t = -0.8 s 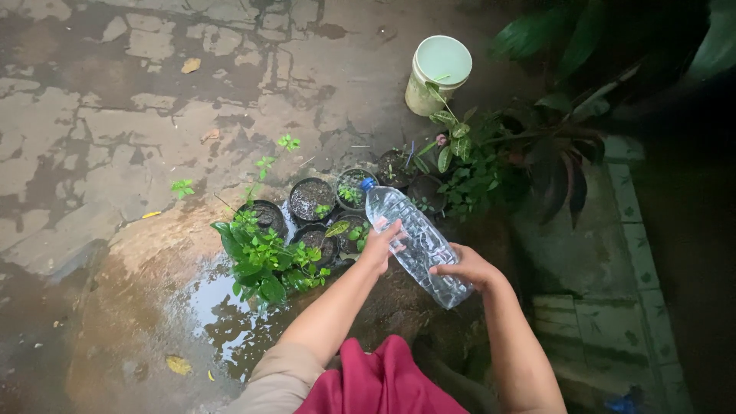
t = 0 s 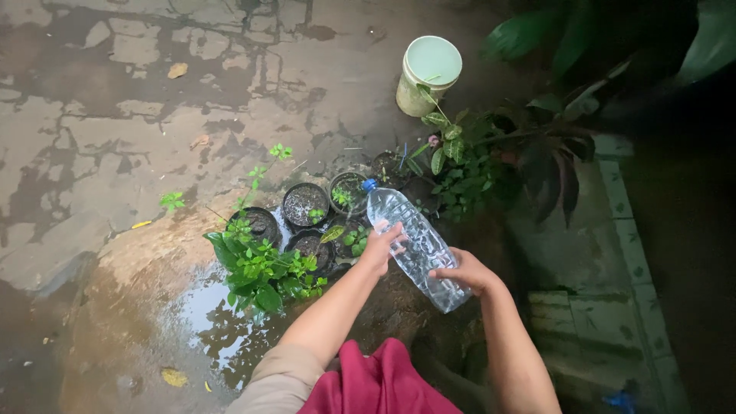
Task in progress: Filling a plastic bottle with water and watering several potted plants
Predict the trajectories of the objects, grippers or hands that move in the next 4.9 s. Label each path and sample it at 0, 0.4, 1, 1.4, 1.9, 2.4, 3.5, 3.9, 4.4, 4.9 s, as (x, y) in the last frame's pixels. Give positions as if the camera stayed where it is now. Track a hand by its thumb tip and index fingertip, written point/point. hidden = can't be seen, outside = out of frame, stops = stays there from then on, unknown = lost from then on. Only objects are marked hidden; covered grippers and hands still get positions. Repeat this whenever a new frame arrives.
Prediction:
clear plastic bottle with blue cap: (415, 248) (429, 252) (437, 252) (435, 250) (439, 254) (419, 248) (399, 233) (401, 230) (410, 233) (397, 240)
left hand: (401, 222)/(388, 224) (415, 224)/(401, 225) (428, 224)/(413, 224) (427, 221)/(413, 222) (431, 226)/(416, 225) (406, 220)/(393, 221) (382, 208)/(371, 213) (384, 205)/(372, 210) (394, 208)/(381, 212) (379, 216)/(361, 223)
right hand: (425, 276)/(428, 259) (433, 280)/(440, 263) (438, 281)/(447, 269) (438, 278)/(448, 266) (441, 281)/(449, 270) (425, 273)/(433, 261) (404, 260)/(415, 249) (407, 254)/(417, 244) (417, 257)/(427, 249) (403, 267)/(411, 254)

